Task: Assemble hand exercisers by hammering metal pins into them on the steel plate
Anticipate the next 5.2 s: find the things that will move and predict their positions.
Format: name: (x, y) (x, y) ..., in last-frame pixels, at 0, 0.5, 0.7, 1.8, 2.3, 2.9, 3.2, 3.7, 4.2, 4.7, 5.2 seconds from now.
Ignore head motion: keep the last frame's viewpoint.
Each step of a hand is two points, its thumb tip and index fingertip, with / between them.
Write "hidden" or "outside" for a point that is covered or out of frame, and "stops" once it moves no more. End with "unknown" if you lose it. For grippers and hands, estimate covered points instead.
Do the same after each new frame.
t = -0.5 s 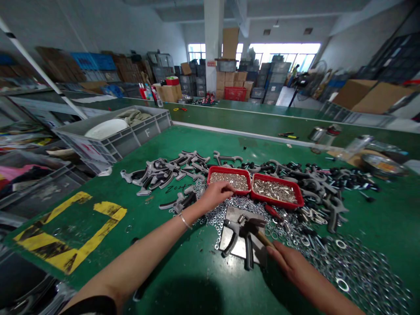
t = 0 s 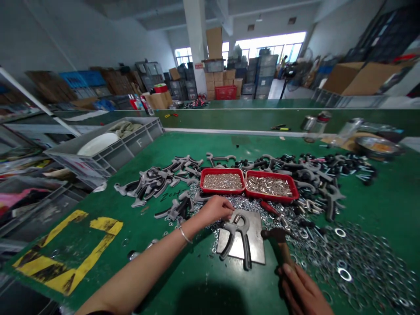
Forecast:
wooden-handled claw hammer: (284, 254) (287, 253) (287, 253) (252, 240) (269, 263) (296, 301) stops
gray and black hand exerciser: (238, 231) (238, 231) (238, 231) (240, 235) (149, 256) (146, 256) stops
gray and black exerciser handle: hidden hidden hidden hidden hidden (175, 205) (166, 195) (185, 251) (190, 255) (207, 311) (228, 282)
small steel spring: hidden hidden hidden hidden hidden hidden hidden hidden (253, 300) (243, 306) (263, 287)
left hand: (232, 213)/(235, 213) (239, 212)/(239, 215) (239, 214)/(239, 217) (227, 226)/(226, 226) (140, 256)/(145, 248) (172, 211)/(175, 209) (166, 192)/(167, 189) (184, 249)/(191, 247) (201, 258)/(203, 253) outside/(239, 307) (234, 296)/(233, 267)
right hand: (285, 266)/(281, 265) (283, 264)/(278, 266) (282, 265)/(276, 269) (263, 245)/(262, 248) unknown

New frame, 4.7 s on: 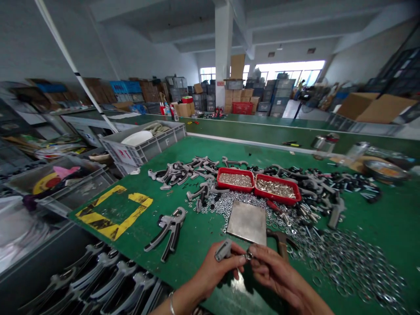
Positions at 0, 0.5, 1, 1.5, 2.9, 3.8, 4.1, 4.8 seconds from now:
gray and black exerciser handle: (223, 253) (238, 243) (250, 250) (241, 244) (252, 229) (254, 229) (252, 230) (249, 233)
small steel spring: (249, 255) (265, 247) (258, 245) (240, 224) (248, 213) (249, 211) (248, 216) (249, 228)
black adjustment knob screw: hidden hidden hidden hidden (319, 234) (266, 235) (260, 235) (257, 243)
left hand: (247, 259)/(245, 257) (242, 251)/(243, 234) (254, 258)/(251, 246) (246, 230)/(248, 235) (257, 214)/(255, 222) (256, 214)/(258, 221) (254, 218)/(253, 224) (256, 230)/(254, 233)
right hand: (251, 250)/(255, 257) (265, 246)/(264, 246) (260, 242)/(259, 242) (320, 289)/(318, 293) (324, 229)/(324, 232) (271, 236)/(270, 232) (264, 227)/(260, 239) (260, 231)/(250, 257)

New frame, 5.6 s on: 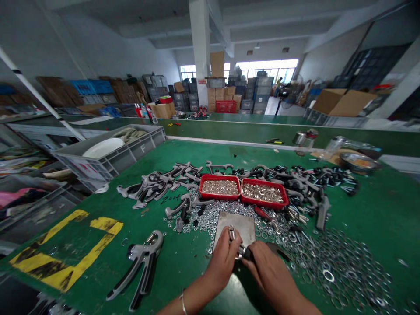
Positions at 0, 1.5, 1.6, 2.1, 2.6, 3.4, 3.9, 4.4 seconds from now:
wooden-handled claw hammer: (276, 249) hidden (277, 255) (275, 257) (280, 252) (260, 235) (282, 247) (282, 247)
gray and black exerciser handle: (239, 251) (232, 231) (232, 231) (232, 233) (233, 238) (232, 234) (245, 248) (262, 266)
small steel spring: (232, 234) (242, 227) (242, 227) (241, 227) hidden hidden hidden (260, 240)
black adjustment knob screw: (247, 254) (234, 242) (234, 242) (234, 242) (235, 242) (234, 244) hidden hidden
left hand: (237, 241)/(240, 239) (256, 191)/(256, 189) (248, 198)/(250, 197) (235, 221)/(231, 223) (240, 229)/(239, 227) (239, 252)/(230, 212) (225, 225)/(226, 207) (183, 180)/(185, 178)

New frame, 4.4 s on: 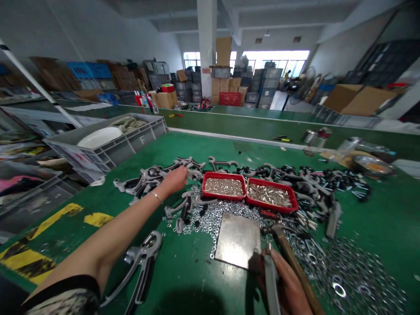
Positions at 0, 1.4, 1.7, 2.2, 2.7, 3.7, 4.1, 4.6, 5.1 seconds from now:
gray and black exerciser handle: (271, 278) (255, 304) outside (240, 251) stops
gray hooked exerciser handle: (192, 172) (242, 268) (246, 294) (235, 233) (235, 233) (237, 226) (240, 225) stops
small steel spring: (268, 249) (260, 270) (254, 254) (247, 233) stops
left hand: (185, 178)/(188, 175) (251, 290)/(242, 276) outside/(245, 292) (247, 211)/(243, 209) (259, 192)/(259, 195) (239, 232)/(238, 236) (241, 231)/(239, 234) stops
right hand: (273, 264)/(260, 256) (259, 283)/(250, 281) (253, 304)/(242, 294) (276, 196)/(276, 200) (272, 192)/(270, 193) (254, 225)/(253, 229) (255, 224)/(255, 229) (255, 222)/(254, 228) (266, 234)/(265, 231)

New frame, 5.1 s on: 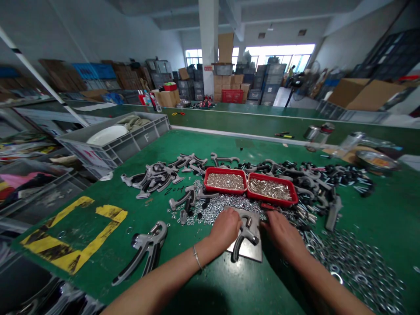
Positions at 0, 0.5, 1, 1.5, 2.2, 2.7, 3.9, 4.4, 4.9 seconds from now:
wooden-handled claw hammer: (283, 245) (282, 231) (268, 233) (264, 229) (288, 245) hidden (313, 258) stops
gray and black exerciser handle: (241, 239) (249, 237) (248, 237) (249, 236) (249, 234) (251, 246) stops
gray hooked exerciser handle: (241, 216) (243, 217) (240, 221) (240, 221) (242, 221) (236, 234) (234, 230) stops
small steel spring: (249, 222) (249, 223) hidden hidden hidden (239, 224) (238, 217) stops
red-handled screwdriver: (270, 207) (270, 207) (270, 207) (270, 207) (270, 207) (267, 206) (249, 216) (262, 209) (245, 208)
left hand: (240, 221)/(239, 223) (250, 246)/(248, 225) (243, 240)/(234, 210) (243, 240)/(234, 208) (246, 235)/(242, 213) (239, 246)/(236, 227) (240, 239)/(236, 222) stops
right hand: (266, 224)/(265, 222) (283, 237)/(279, 235) (269, 242)/(272, 248) (265, 237)/(268, 243) (290, 244)/(284, 260) (273, 210)/(272, 210) (242, 219)/(244, 218) (256, 211)/(256, 214) (241, 215)/(241, 215)

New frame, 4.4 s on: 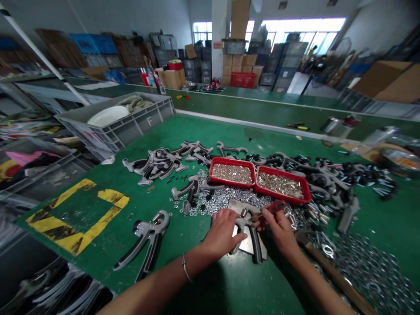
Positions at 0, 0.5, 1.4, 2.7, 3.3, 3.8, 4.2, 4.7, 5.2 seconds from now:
wooden-handled claw hammer: (322, 261) (322, 261) (322, 261) (322, 261) (322, 261) (322, 261) (322, 261) (317, 250) (291, 237)
red-handled screwdriver: (274, 207) (254, 205) (281, 224) stops
left hand: (246, 235)/(242, 218) (246, 233)/(243, 218) (225, 171)/(227, 172) (248, 221)/(244, 221) (248, 223)/(245, 223) (231, 172)/(231, 175) (224, 169)/(226, 172) (226, 168)/(229, 167) (238, 193)/(239, 192)
right hand: (267, 209)/(266, 211) (250, 211)/(249, 210) (251, 176)/(253, 179) (268, 230)/(270, 233) (269, 232)/(268, 238) (251, 222)/(249, 223) (258, 230)/(249, 221) (325, 270)/(335, 273) (290, 248)/(283, 249)

